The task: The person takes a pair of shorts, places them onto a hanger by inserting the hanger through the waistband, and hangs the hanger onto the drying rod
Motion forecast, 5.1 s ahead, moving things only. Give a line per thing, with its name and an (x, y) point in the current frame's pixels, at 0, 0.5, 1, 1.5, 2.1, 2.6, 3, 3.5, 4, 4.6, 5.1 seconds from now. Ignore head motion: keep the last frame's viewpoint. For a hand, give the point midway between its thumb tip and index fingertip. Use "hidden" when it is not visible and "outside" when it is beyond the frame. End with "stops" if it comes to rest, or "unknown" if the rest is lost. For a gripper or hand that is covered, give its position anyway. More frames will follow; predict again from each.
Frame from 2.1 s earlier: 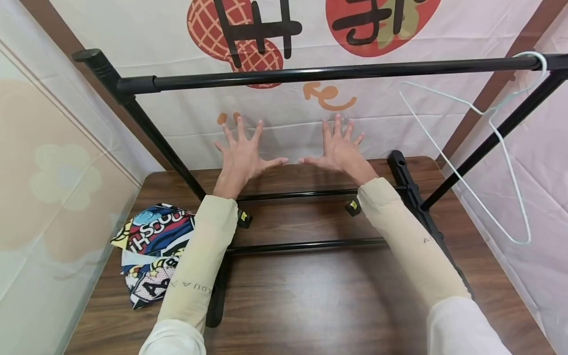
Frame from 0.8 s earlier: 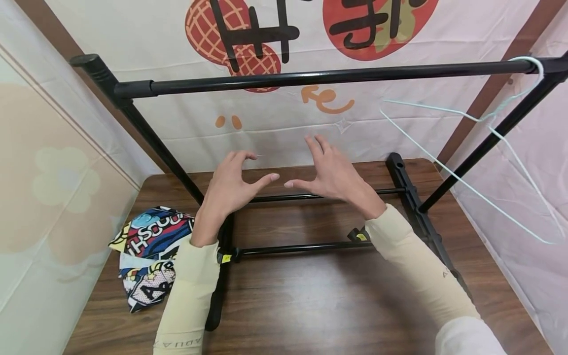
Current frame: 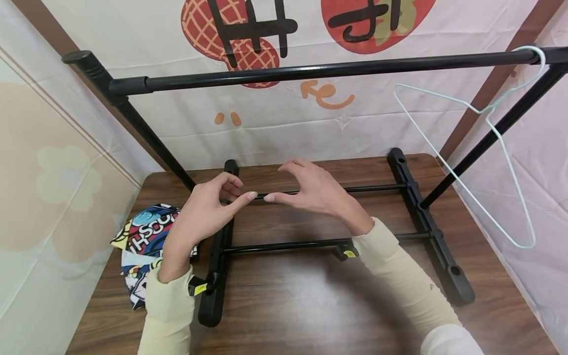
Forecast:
comic-print shorts: (146, 249) (146, 249) (146, 249) (146, 249) (170, 245) (167, 244) (172, 246) (172, 246) (172, 246) (189, 249) (220, 257)
left hand: (236, 191) (211, 210) (180, 220) (154, 221) (131, 224) (132, 227) (135, 228) (141, 230) (132, 228) (143, 234) (175, 237)
right hand: (262, 184) (246, 198) (230, 215) (208, 225) (176, 228) (177, 219) (177, 222) (166, 224) (159, 225) (173, 228) (207, 233)

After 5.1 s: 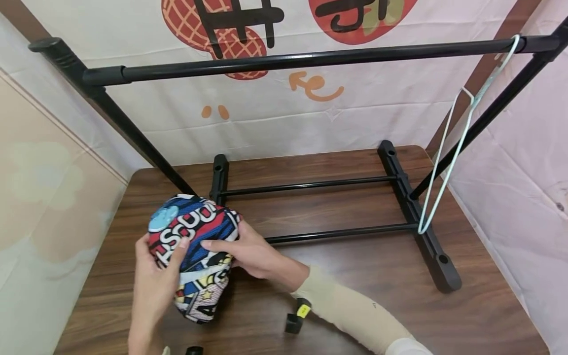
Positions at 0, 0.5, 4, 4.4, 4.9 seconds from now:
comic-print shorts: (196, 253) (247, 239) (291, 213) (310, 221) (308, 235)
left hand: (161, 234) (214, 223) unknown
right hand: (194, 229) (240, 211) (302, 172) (308, 170) (290, 185)

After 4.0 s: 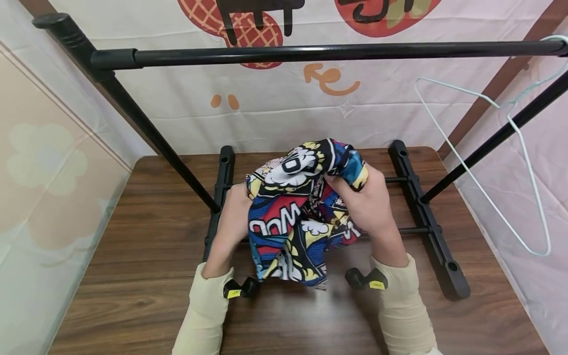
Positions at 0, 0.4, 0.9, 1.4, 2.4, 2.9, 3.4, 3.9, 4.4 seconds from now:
comic-print shorts: (304, 212) (323, 220) (321, 236) (303, 221) (299, 188) (298, 193) (301, 178) (312, 174) (305, 197)
right hand: (318, 170) (324, 167) (304, 183) (313, 163) (290, 141) (320, 139) (356, 118) (359, 135) (355, 157)

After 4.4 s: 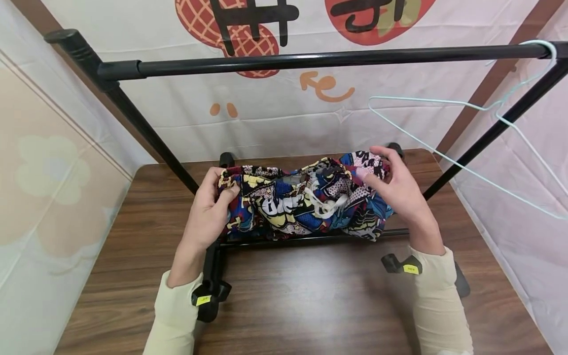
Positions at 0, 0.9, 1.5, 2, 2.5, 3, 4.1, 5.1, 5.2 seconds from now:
comic-print shorts: (304, 200) (302, 208) (306, 204) (314, 202) (309, 207) (312, 207) stops
light blue wire hanger: (479, 141) (479, 141) (479, 141) (479, 141) (479, 141) (479, 141) (479, 141) (488, 129) (487, 129)
left hand: (224, 182) (227, 186) (223, 175) (236, 174) (249, 174) (251, 176) (254, 181) stops
right hand: (352, 159) (312, 187) (366, 163) (384, 158) (359, 180) (398, 160) (492, 95) (456, 98) (456, 100)

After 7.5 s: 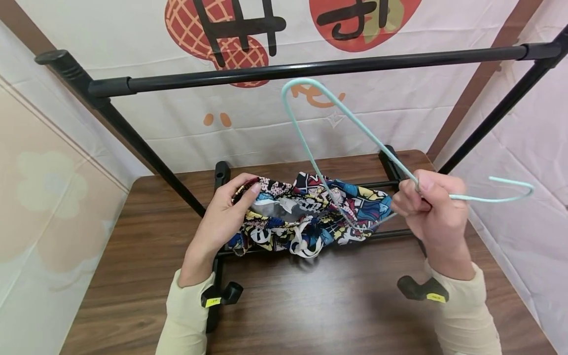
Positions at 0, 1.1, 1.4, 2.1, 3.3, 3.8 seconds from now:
comic-print shorts: (305, 214) (297, 211) (294, 210) (302, 213) (309, 222) (309, 195)
light blue wire hanger: (373, 173) (328, 190) (316, 188) (314, 208) (313, 198) (269, 160)
left hand: (251, 182) (243, 175) (229, 176) (249, 193) (239, 221) (179, 205)
right hand: (410, 193) (357, 202) (342, 193) (331, 212) (355, 199) unknown

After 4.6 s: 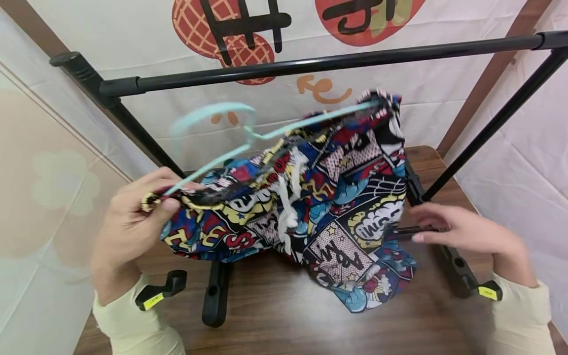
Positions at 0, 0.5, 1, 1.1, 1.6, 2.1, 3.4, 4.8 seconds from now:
comic-print shorts: (306, 205) (316, 240) (320, 247) (320, 245) (365, 201) (362, 216) hidden (352, 199)
light blue wire hanger: (271, 153) (329, 208) (336, 218) (334, 217) (448, 146) (450, 155) hidden (396, 125)
left hand: (179, 194) (241, 223) (251, 230) (249, 228) (240, 227) (217, 215) (248, 236) (176, 166)
right hand: (400, 224) (379, 193) (377, 213) (381, 210) (457, 159) (453, 182) unknown

